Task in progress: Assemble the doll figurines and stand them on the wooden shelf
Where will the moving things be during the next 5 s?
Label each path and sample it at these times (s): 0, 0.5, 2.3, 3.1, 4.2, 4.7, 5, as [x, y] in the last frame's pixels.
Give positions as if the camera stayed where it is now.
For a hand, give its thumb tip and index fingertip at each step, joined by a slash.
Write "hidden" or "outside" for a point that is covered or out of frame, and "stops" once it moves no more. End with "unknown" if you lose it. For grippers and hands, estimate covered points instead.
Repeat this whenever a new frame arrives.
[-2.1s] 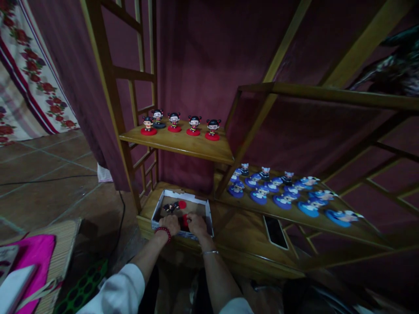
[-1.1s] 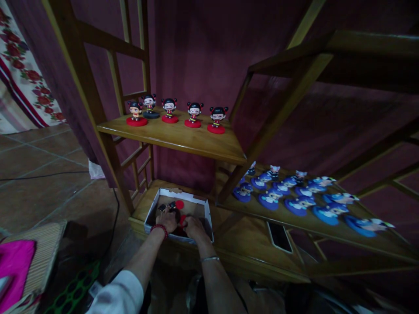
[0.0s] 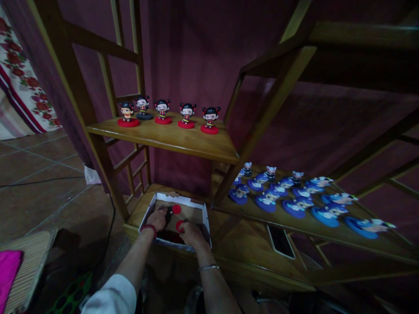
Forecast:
left hand: [163, 217]/[169, 212] [165, 219]/[168, 220] [171, 225]/[173, 223] [171, 225]/[175, 225] [172, 239]/[174, 231] stops
right hand: [182, 236]/[179, 231] [180, 238]/[177, 235] [177, 230]/[174, 221] [177, 226]/[175, 221] stops

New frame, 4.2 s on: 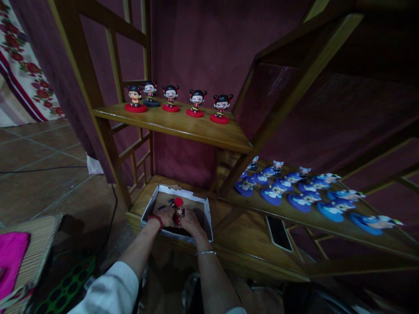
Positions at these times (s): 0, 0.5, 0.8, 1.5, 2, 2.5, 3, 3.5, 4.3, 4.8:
black-haired doll figurine in red outfit: [179, 214] [180, 213] [180, 211] [181, 211] [182, 211] [180, 221] [179, 228] [167, 236] [168, 226] [167, 223]
round red figurine base: [175, 218] [176, 219] [176, 217] [175, 213] [173, 209] [166, 219] [166, 230] [156, 235] [160, 227] [157, 222]
left hand: [175, 228]/[177, 221] [177, 227]/[178, 222] [175, 229]/[178, 223] [180, 222]/[179, 215] [177, 214]/[178, 205] [173, 222]/[174, 215] [173, 230]/[174, 225] [166, 234]/[166, 229] [167, 226]/[166, 221] [163, 217]/[161, 217]
right hand: [180, 216]/[179, 210] [179, 218]/[178, 212] [177, 217]/[179, 210] [182, 214]/[180, 211] [183, 214]/[180, 210] [182, 221]/[178, 218] [178, 229]/[177, 226] unknown

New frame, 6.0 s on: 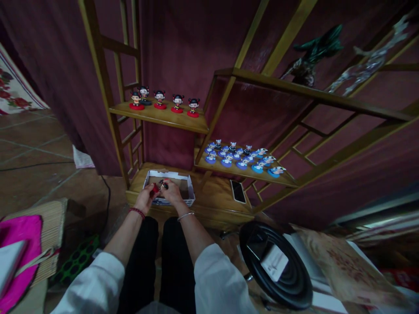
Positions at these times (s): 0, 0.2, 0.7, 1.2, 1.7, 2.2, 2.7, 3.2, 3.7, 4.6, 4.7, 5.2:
right hand: [163, 187]/[162, 183] [164, 187]/[162, 184] [163, 187]/[162, 184] [165, 185]/[162, 182] [164, 184]/[161, 180] [163, 183]/[160, 179] stops

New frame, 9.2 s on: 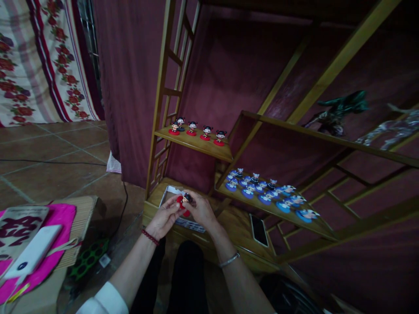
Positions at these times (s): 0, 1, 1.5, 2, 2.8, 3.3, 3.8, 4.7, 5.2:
black-haired doll figurine in red outfit: [186, 198] [186, 195] [186, 193] [187, 187] [190, 171] [192, 158] [191, 154] [194, 143] [195, 136]
round red figurine base: [181, 201] [182, 198] [182, 196] [184, 190] [187, 175] [189, 162] [188, 159] [190, 148] [192, 141]
left hand: [180, 205]/[181, 195] [181, 201]/[182, 192] [182, 199]/[182, 191] [182, 193]/[183, 186] [184, 175]/[181, 171] [186, 163]/[183, 161] [184, 160]/[184, 157] [185, 150]/[185, 146] [183, 146]/[190, 137]
right hand: [185, 203]/[183, 191] [183, 203]/[184, 193] [184, 201]/[184, 189] [185, 195]/[187, 183] [186, 180]/[189, 168] [188, 167]/[191, 157] [188, 163]/[192, 153] [190, 151]/[193, 141] [191, 143]/[193, 134]

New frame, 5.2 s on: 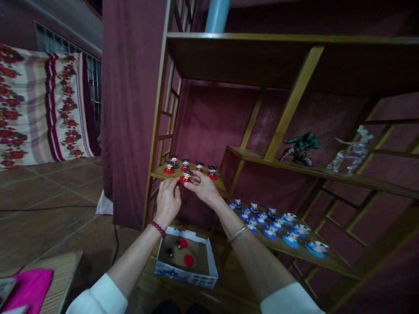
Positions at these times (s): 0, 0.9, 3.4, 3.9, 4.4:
left hand: [177, 188]/[183, 178] [176, 185]/[181, 174] [183, 182]/[180, 174] stops

